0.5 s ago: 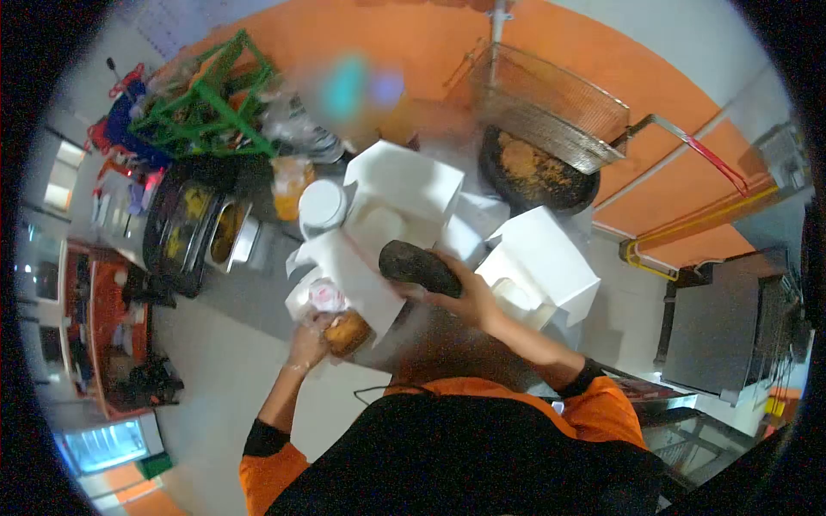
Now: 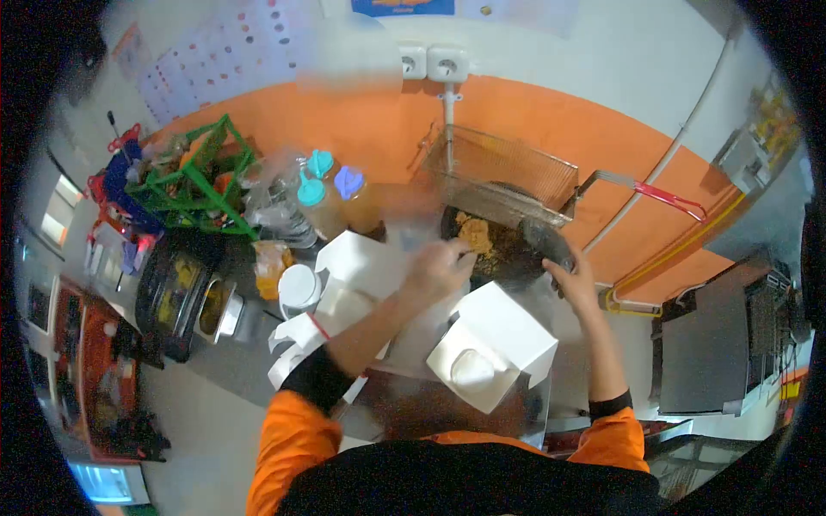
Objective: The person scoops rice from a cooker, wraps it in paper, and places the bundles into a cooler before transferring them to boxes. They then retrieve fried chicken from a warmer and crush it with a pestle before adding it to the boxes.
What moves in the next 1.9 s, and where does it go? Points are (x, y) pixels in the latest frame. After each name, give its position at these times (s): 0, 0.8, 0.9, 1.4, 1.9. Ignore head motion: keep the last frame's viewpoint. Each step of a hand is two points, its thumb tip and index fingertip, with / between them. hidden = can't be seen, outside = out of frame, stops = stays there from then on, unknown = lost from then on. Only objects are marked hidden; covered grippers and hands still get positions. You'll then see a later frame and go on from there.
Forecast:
dark stone pestle: (547, 244) (554, 259) (547, 254) (508, 241) (509, 234)
fried chicken piece: (387, 347) (495, 246) (483, 247) stops
left hand: (466, 268)/(460, 254) (477, 233)/(473, 230) (463, 228)/(459, 225) (453, 218)/(443, 215) (485, 199)/(481, 185)
right hand: (543, 266)/(555, 243) (553, 278)/(565, 252) (546, 274)/(559, 244) (511, 255)/(514, 229) (518, 248)/(519, 222)

